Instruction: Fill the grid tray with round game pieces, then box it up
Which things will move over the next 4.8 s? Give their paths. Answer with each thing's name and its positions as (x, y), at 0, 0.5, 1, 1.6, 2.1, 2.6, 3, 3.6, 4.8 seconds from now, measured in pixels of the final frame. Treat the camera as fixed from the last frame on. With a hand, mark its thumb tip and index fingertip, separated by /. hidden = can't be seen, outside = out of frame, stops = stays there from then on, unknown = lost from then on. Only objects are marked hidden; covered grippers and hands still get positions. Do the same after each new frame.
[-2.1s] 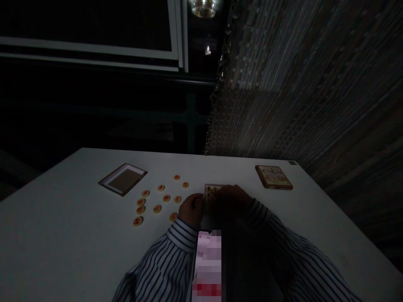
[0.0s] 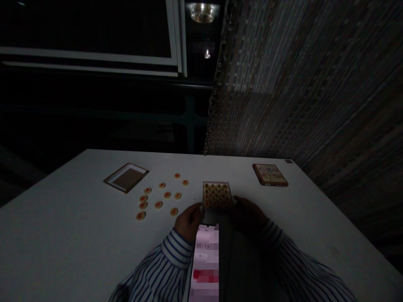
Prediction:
round wooden game piece with red character: (174, 211) (174, 211) (174, 211) (174, 212) (174, 212) (174, 211) (175, 209) (189, 202) (209, 188)
left hand: (202, 212)/(202, 204) (183, 211)/(182, 203) (174, 215)/(172, 206) (176, 215)/(173, 207) (176, 215)/(172, 207) (174, 214)/(173, 207) (177, 213)/(175, 204) (190, 208)/(189, 198) (210, 192)/(210, 185)
right hand: (234, 209)/(232, 197) (229, 203)/(226, 194) (205, 200)/(202, 194) (186, 208)/(183, 200) (187, 208)/(183, 201) (187, 207)/(184, 200) (193, 204)/(189, 196) (208, 194)/(204, 191) (219, 188)/(218, 189)

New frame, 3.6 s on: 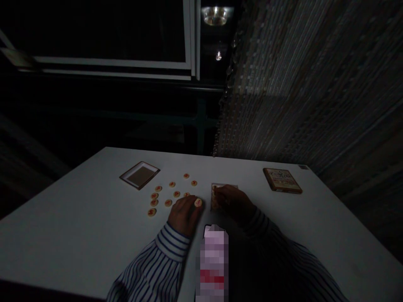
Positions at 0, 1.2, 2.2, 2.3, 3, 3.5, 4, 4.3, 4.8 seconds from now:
round wooden game piece with red character: (198, 203) (219, 190) (219, 192) (219, 192) (220, 192) stops
left hand: (199, 208)/(198, 199) (219, 194)/(219, 188) (220, 198)/(219, 191) (220, 198)/(219, 191) (219, 196)/(220, 191) (218, 192)/(219, 190) (217, 193)/(217, 190) (215, 191)/(216, 189) (210, 189)/(210, 188)
right hand: (218, 196)/(214, 192) (228, 191)/(228, 192) (224, 194)/(222, 193) (224, 192)/(221, 193) (224, 193)/(221, 194) (221, 193)/(219, 193) (221, 190)/(218, 193) (218, 194)/(216, 190) (221, 194)/(220, 190)

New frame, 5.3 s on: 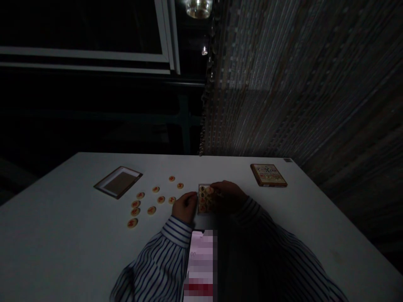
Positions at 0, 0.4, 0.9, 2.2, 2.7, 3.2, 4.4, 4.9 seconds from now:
right hand: (212, 195)/(210, 189) (214, 196)/(212, 191) (212, 200)/(213, 197) (212, 201)/(213, 201) (213, 200)/(214, 200) unknown

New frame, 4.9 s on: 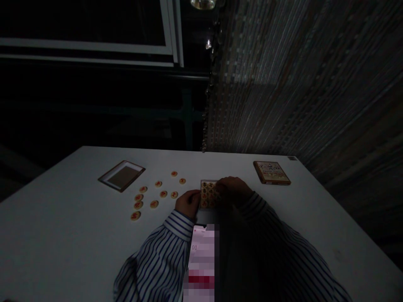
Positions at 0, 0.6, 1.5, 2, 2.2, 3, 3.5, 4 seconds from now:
round wooden game piece with red character: (154, 204) (154, 204) (153, 204) (152, 204) (152, 204) (152, 201) (156, 198) (172, 195)
left hand: (199, 195)/(200, 192) (198, 195)/(199, 192) (154, 206)/(155, 199) (154, 209)/(151, 201) (154, 209)/(151, 201) (153, 204)/(152, 199) (157, 202)/(155, 193) (173, 199)/(172, 191)
right hand: (217, 187)/(217, 187) (217, 186)/(215, 185) (184, 193)/(182, 188) (164, 204)/(163, 198) (161, 205)/(160, 200) (162, 206)/(160, 199) (170, 199)/(168, 193) (187, 195)/(183, 188)

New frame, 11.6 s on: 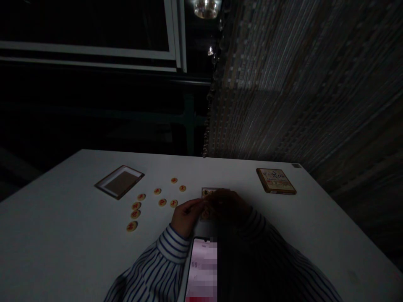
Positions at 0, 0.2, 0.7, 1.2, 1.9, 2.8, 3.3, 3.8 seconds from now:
right hand: (209, 203)/(206, 204) (209, 203)/(207, 205) (210, 201)/(207, 199) (210, 200)/(205, 199) (210, 200)/(205, 194) (209, 202)/(203, 199) (209, 202)/(205, 197) (208, 203)/(205, 197)

